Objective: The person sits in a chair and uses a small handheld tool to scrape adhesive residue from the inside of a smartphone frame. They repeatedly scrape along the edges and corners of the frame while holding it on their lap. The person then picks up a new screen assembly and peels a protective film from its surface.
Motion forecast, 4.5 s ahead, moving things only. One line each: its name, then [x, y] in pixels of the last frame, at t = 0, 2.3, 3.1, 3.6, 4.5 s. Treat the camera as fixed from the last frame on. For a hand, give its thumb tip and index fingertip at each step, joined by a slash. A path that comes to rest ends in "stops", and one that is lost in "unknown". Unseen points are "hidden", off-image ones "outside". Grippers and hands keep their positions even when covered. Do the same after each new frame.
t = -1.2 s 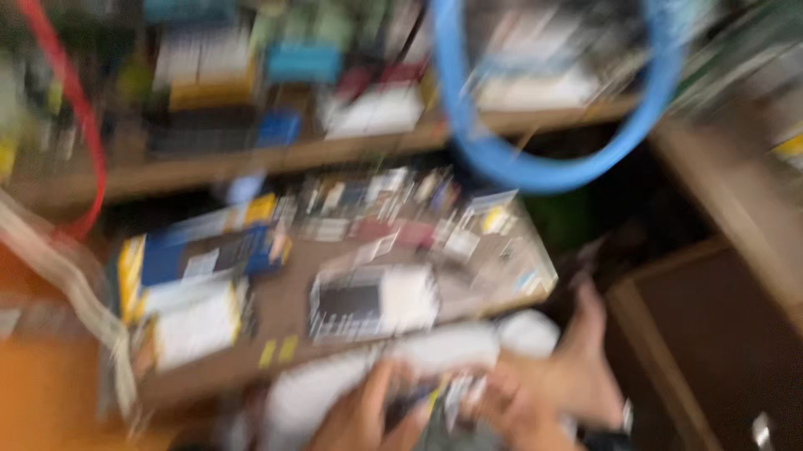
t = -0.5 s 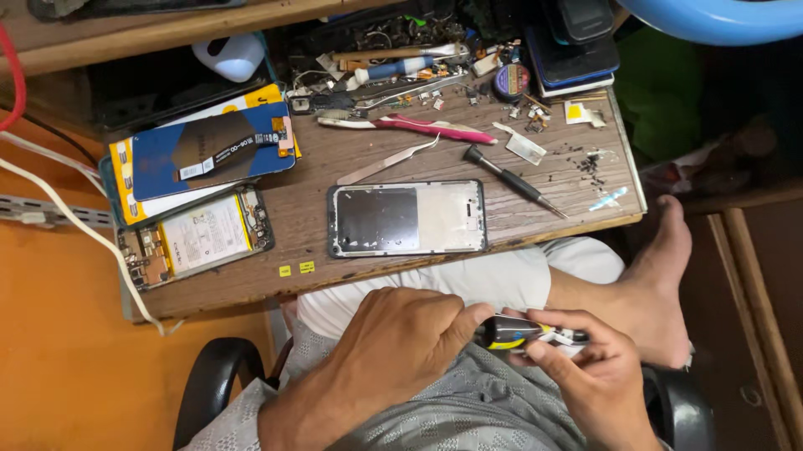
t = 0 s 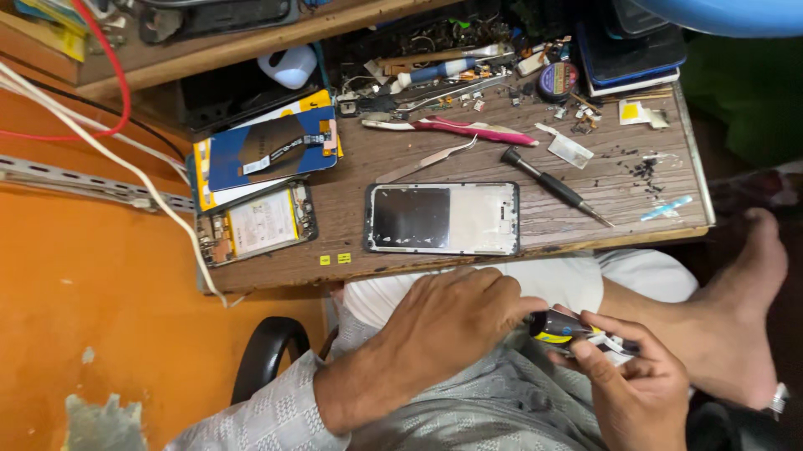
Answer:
black and silver smartphone frame: [442, 219] hidden outside outside outside
black glue tube with yellow label: [581, 336] [665, 449] outside outside outside
right hand: [582, 348]/[584, 322] outside/[701, 418] outside outside outside

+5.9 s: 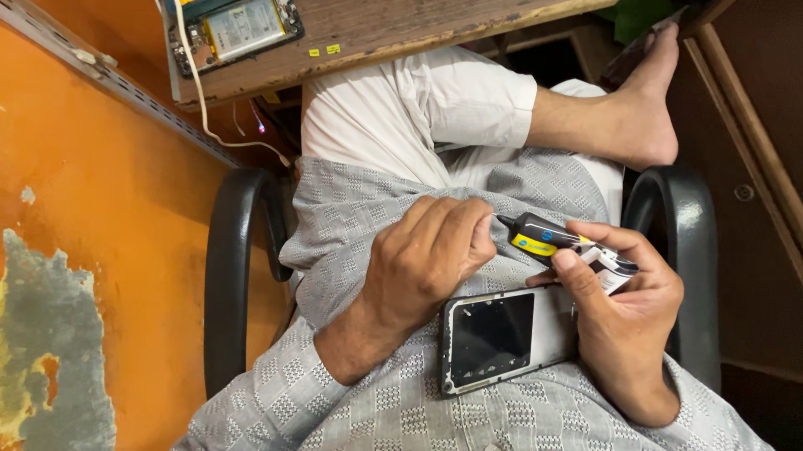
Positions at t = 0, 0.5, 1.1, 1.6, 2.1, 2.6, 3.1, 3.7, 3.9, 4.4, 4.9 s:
black and silver smartphone frame: [517, 336] [518, 328] [523, 322] [520, 314] [522, 277] [512, 272] [508, 277] [505, 289] stops
black glue tube with yellow label: [565, 246] [567, 245] [565, 237] [571, 232] [601, 216] [616, 199] [620, 194] [548, 258] [538, 263] stops
left hand: [480, 215]/[478, 208] [479, 228]/[470, 216] [417, 185]/[427, 196] [191, 125]/[285, 101] [490, 291]/[521, 271] [439, 216]/[511, 243] [452, 311]/[514, 245] [454, 322]/[505, 275] stops
right hand: [562, 255]/[571, 229] [563, 245]/[566, 225] [565, 235]/[564, 217] [569, 233]/[571, 218] [599, 214]/[603, 201] [623, 202]/[620, 185] [630, 200]/[632, 179] [535, 260]/[543, 239] [533, 265]/[533, 241] [534, 260]/[536, 241] [533, 257]/[534, 238]

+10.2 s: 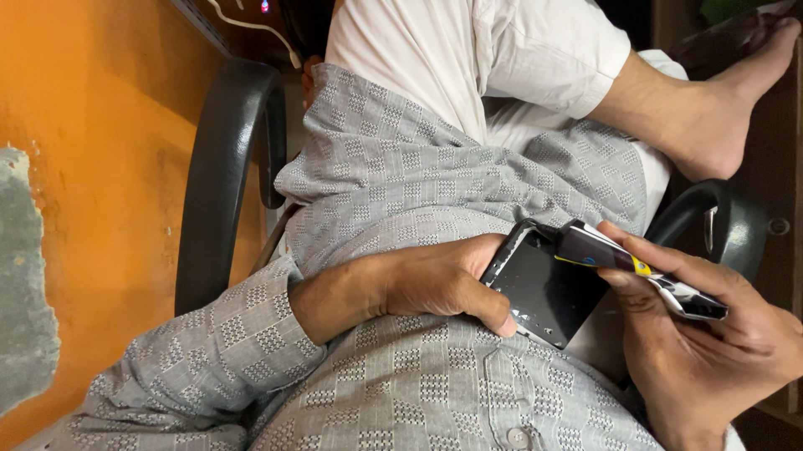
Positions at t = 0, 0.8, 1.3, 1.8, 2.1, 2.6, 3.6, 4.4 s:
black and silver smartphone frame: [568, 304] [571, 302] [573, 303] [578, 303] [585, 283] [623, 254] [580, 242] [578, 246]
black glue tube with yellow label: [634, 268] [639, 269] [642, 272] outside [331, 62] outside [604, 289] [585, 283]
left hand: [510, 329]/[544, 294] [514, 327]/[538, 299] [513, 327]/[539, 302] [507, 323]/[540, 294] [516, 310]/[577, 246] [504, 129]/[638, 219] [543, 197]/[584, 251] [547, 192]/[588, 257]
right hand: [615, 256]/[639, 248] [618, 256]/[647, 255] [621, 258]/[648, 253] [783, 293]/[784, 274] outside outside [588, 295]/[624, 258] [563, 274]/[596, 253]

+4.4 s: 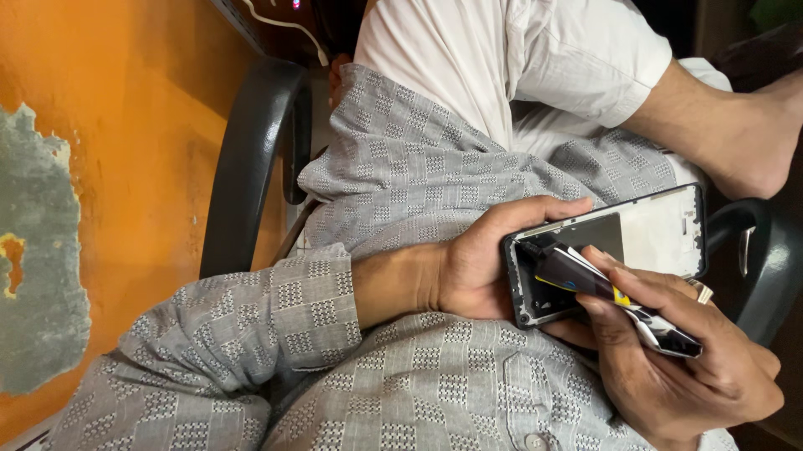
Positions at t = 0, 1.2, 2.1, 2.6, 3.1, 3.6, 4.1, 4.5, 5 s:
black glue tube with yellow label: [611, 294] [616, 293] [614, 298] [618, 296] [624, 294] [628, 294] [631, 294] [633, 295] [638, 291]
left hand: [576, 198]/[614, 267] [574, 204]/[619, 270] [576, 201]/[614, 270] [575, 203]/[614, 270] [573, 205]/[614, 270] [573, 207]/[607, 269] stops
right hand: [588, 283]/[625, 265] [594, 280]/[633, 262] [593, 290]/[634, 268] [594, 284]/[635, 263] [599, 284]/[641, 262] [606, 282]/[645, 260] [611, 280]/[650, 261] stops

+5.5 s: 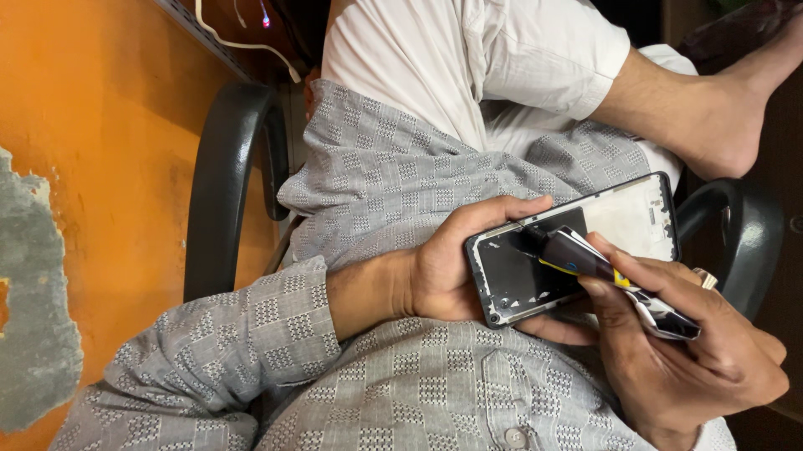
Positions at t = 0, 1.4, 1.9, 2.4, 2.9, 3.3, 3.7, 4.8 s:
black glue tube with yellow label: [612, 277] [626, 273] [631, 271] [638, 268] [645, 266] [650, 265] [658, 263] [675, 256]
left hand: [535, 203]/[587, 258] [538, 193]/[599, 252] [538, 192]/[603, 252] [538, 192]/[605, 251] [539, 193]/[601, 250] [541, 192]/[598, 249] [540, 193]/[611, 242] [536, 188]/[618, 228]
right hand: [593, 263]/[624, 252] [606, 264]/[638, 243] [611, 274]/[650, 241] [616, 264]/[659, 242] [624, 262]/[666, 238] [629, 259]/[669, 239] [635, 254]/[673, 238] [659, 245]/[686, 238]

